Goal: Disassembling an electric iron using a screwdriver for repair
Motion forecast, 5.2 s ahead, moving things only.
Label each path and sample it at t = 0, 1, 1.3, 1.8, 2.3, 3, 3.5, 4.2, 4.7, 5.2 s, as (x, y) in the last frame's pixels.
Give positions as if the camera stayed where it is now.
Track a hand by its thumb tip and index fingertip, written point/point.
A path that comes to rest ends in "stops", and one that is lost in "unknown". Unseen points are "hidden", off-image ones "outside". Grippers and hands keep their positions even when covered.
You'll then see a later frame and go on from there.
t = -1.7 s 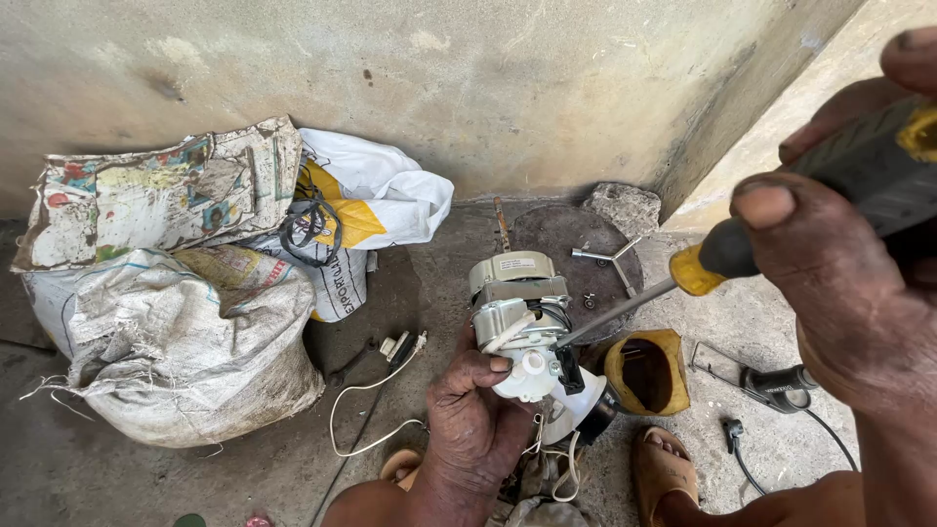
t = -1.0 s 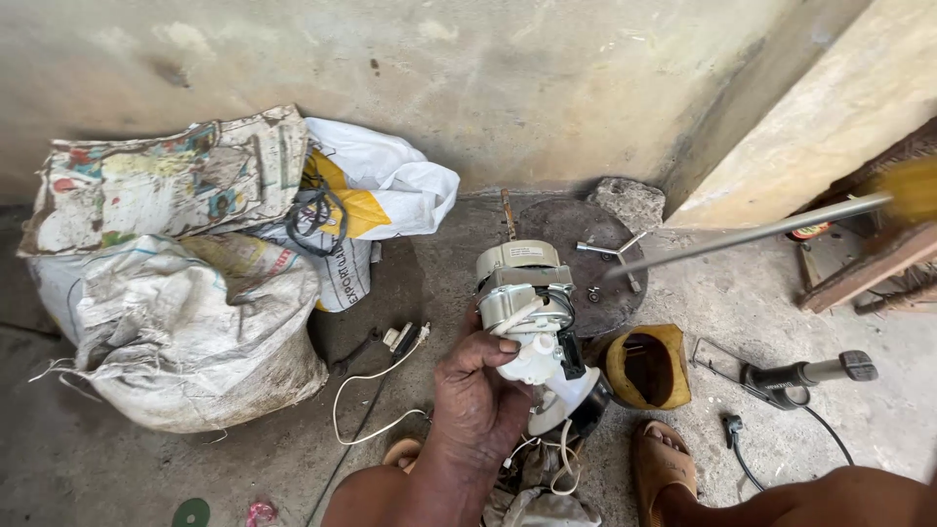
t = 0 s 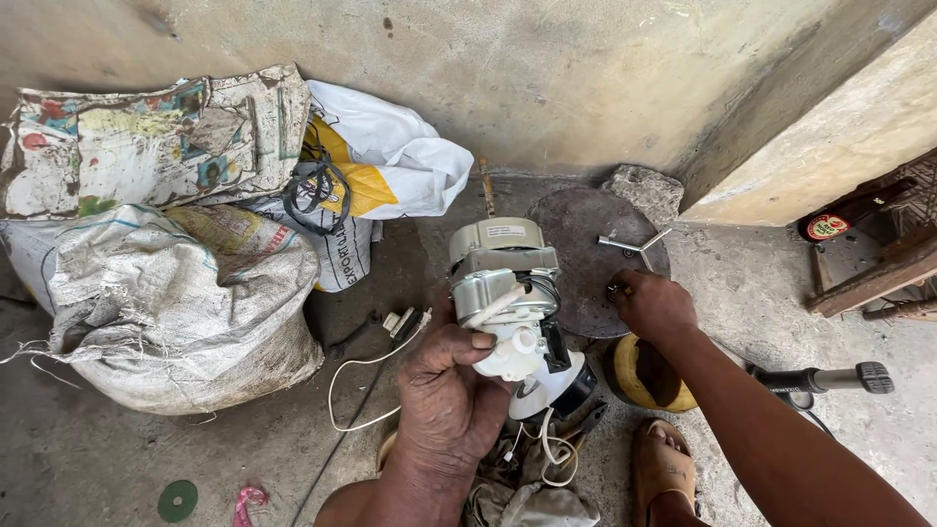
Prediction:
electric fan motor with white plastic gearbox: (507, 293) (575, 300) (563, 298) (541, 297) (541, 299) (546, 300) (551, 297) (564, 299) (565, 301) (580, 314)
black and yellow screwdriver: hidden (737, 383) (689, 456) (623, 470) (620, 462) (642, 397) (653, 401) (657, 403) (796, 328) (886, 280)
small metal screw: hidden (679, 308) (656, 367) (595, 354) (587, 357) hidden hidden hidden hidden hidden
left hand: (480, 348)/(489, 283) (553, 350)/(550, 277) (552, 351)/(530, 286) (553, 350)/(502, 268) (556, 352)/(506, 270) (558, 354)/(514, 267) (560, 350)/(522, 267) (564, 353)/(527, 266) (553, 345)/(540, 295) (556, 362)/(550, 330)
right hand: (619, 292)/(621, 283) (689, 311)/(686, 308) (666, 368)/(662, 369) (604, 358)/(603, 352) (596, 358)/(597, 354) (585, 372)/(598, 368) (595, 377)/(598, 367) (595, 383)/(597, 372) unknown

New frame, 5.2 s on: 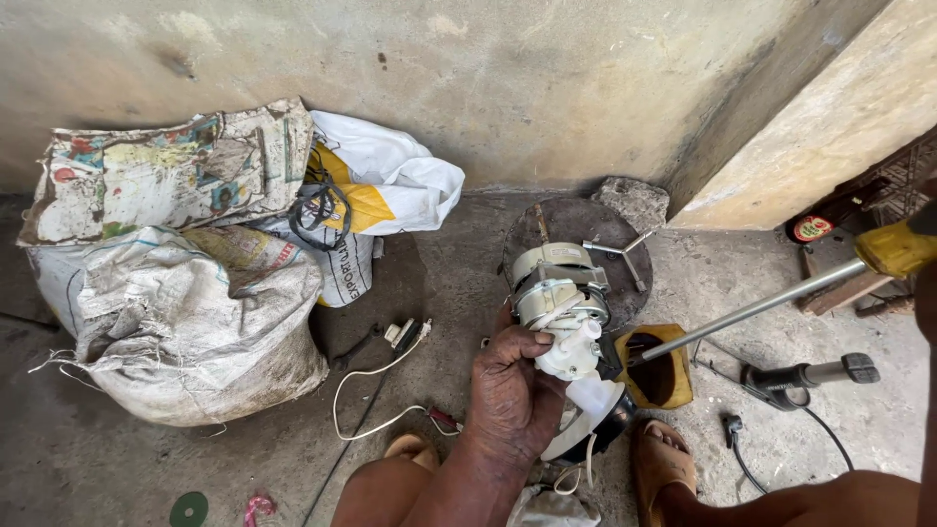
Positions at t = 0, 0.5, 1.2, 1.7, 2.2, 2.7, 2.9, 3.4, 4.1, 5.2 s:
black and yellow screwdriver: (857, 266) (808, 268) (804, 273) (776, 254) (765, 248) (763, 248) (756, 243) (779, 250) (769, 244) (763, 235)
right hand: outside/(928, 211) outside/(906, 138) outside/(914, 127) outside/(880, 103) (895, 171)/(924, 57) (835, 168)/(890, 109) (919, 174)/(914, 51) (832, 161)/(917, 64) (870, 166)/(918, 47) (834, 177)/(909, 59)

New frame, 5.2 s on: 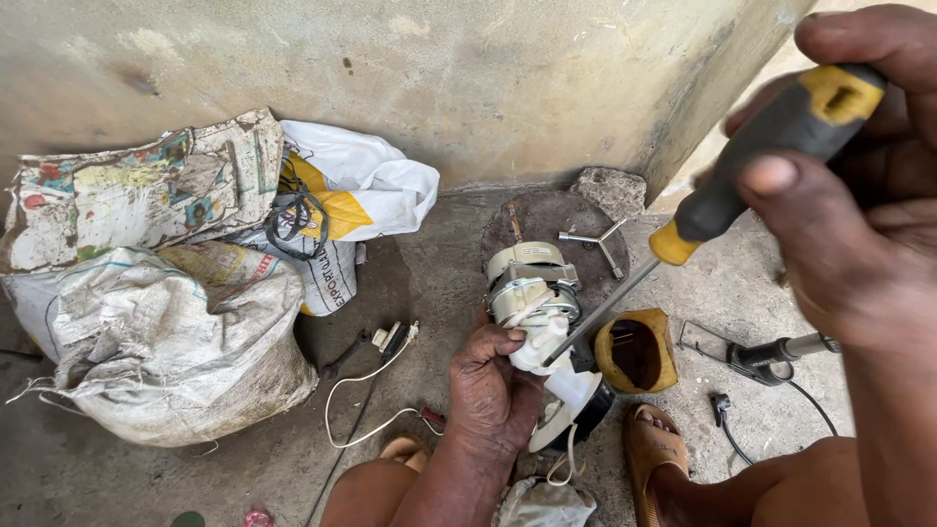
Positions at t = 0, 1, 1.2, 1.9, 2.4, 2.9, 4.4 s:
electric fan motor with white plastic gearbox: (533, 302) (520, 300) (485, 295) (468, 292) (482, 292) (491, 287) (532, 336)
black and yellow screwdriver: (698, 221) (675, 319) (673, 326) (639, 379) (632, 349) (622, 310) (587, 290)
left hand: (517, 343)/(514, 321) (507, 340)/(488, 298) (478, 332)/(465, 299) (456, 330)/(440, 296) (471, 332)/(453, 300) (477, 323)/(462, 278) (498, 287)/(518, 280)

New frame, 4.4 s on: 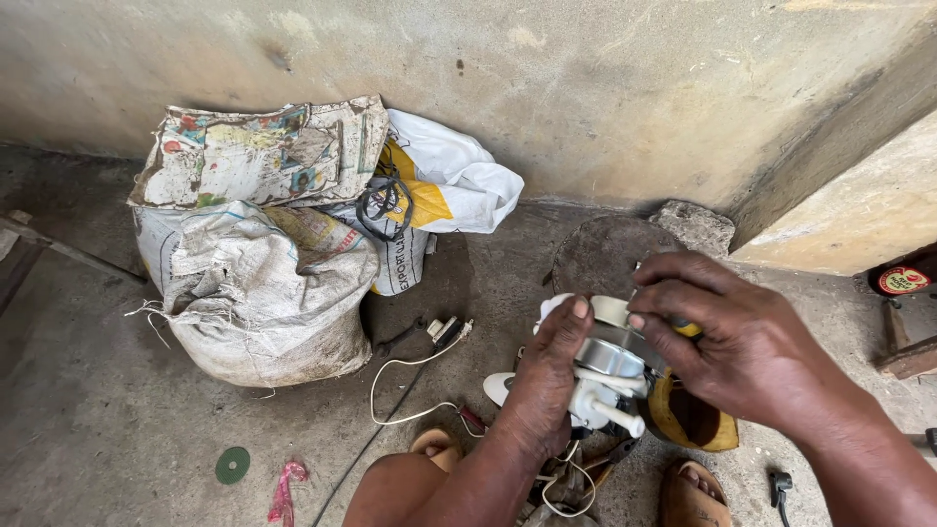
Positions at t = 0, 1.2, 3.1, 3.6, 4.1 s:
electric fan motor with white plastic gearbox: (608, 360) (628, 399) (639, 380) (641, 381) (617, 363)
black and yellow screwdriver: (684, 326) (658, 335) (814, 289) (812, 290) (788, 278)
small metal screw: (634, 294) hidden (603, 327) (603, 326) (581, 313)
left hand: (584, 304)/(600, 301) (604, 338)/(619, 323) (589, 324)/(610, 328) (589, 325)/(613, 330) (571, 318)/(593, 317)
right hand: (642, 323)/(633, 310) (627, 343)/(610, 330) (899, 247)/(901, 249) (912, 248)/(901, 248) (903, 233)/(883, 238)

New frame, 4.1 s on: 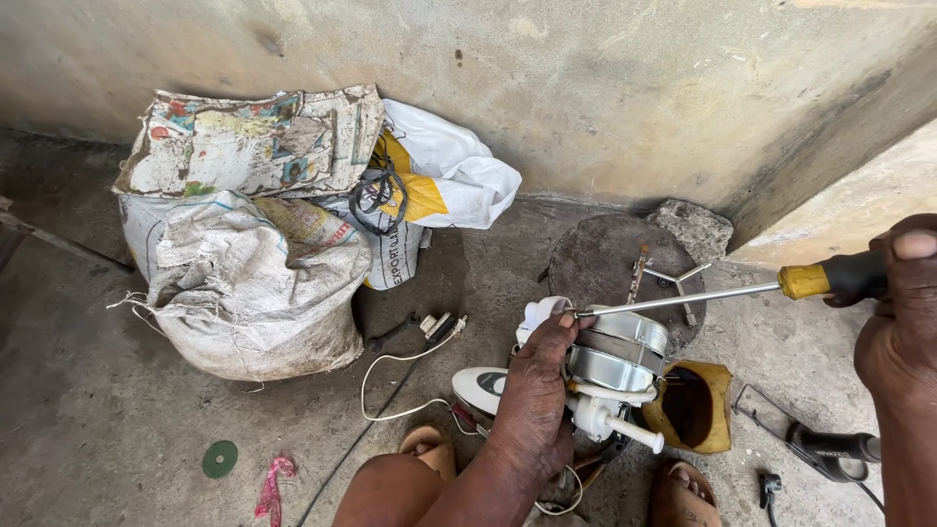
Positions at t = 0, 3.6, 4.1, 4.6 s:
electric fan motor with white plastic gearbox: (615, 366) (597, 333) (587, 327) (585, 325)
black and yellow screwdriver: (791, 283) hidden (806, 310) (804, 310)
left hand: (570, 318)/(592, 318) (563, 314)/(553, 286) (572, 315)/(549, 282) (571, 314)/(546, 282)

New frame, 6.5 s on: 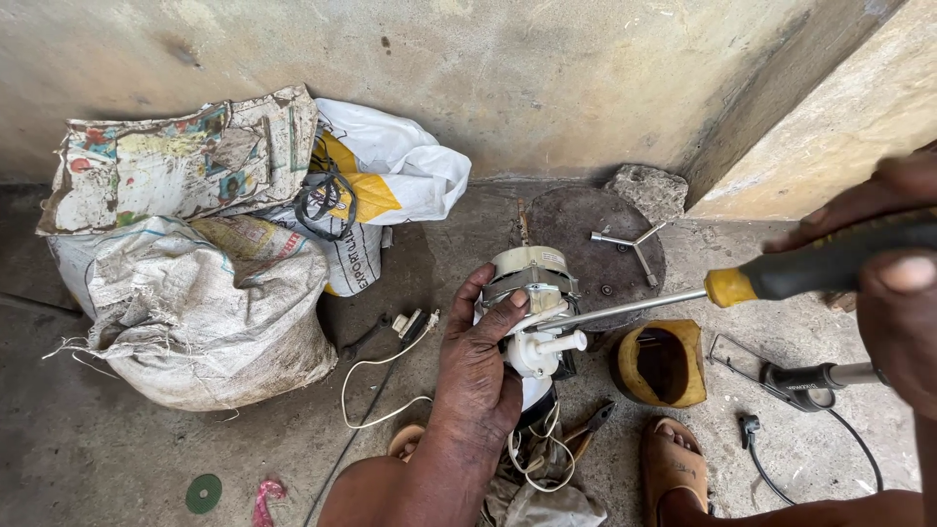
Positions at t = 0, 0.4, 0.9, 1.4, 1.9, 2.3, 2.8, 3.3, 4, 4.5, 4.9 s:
electric fan motor with white plastic gearbox: (533, 309) (529, 305) (528, 306) (526, 305) (519, 302) (521, 302) (523, 301) (528, 297) (529, 298) (551, 288) (581, 277)
black and yellow screwdriver: (732, 285) (724, 284) (727, 289) (719, 292) (715, 293) (720, 346) (734, 384) (736, 367) (612, 281) (629, 276) (671, 263)
left hand: (524, 300)/(494, 268) (518, 298)/(487, 266) (519, 297)/(488, 265) (517, 297)/(485, 265) (511, 294)/(479, 261) (527, 293)/(492, 256) (533, 295)/(492, 253) (533, 295)/(493, 250) (496, 268)/(517, 276) (482, 266)/(518, 267) (484, 271)/(545, 259)
right hand: (885, 261)/(889, 155) (874, 268)/(882, 148) (830, 259)/(848, 202) (840, 245)/(846, 220) (830, 261)/(838, 217) (812, 375)/(801, 308) (785, 434)/(789, 368) (777, 394)/(809, 397) (580, 315)/(569, 279) (581, 316)/(587, 262) (626, 315)/(618, 248)

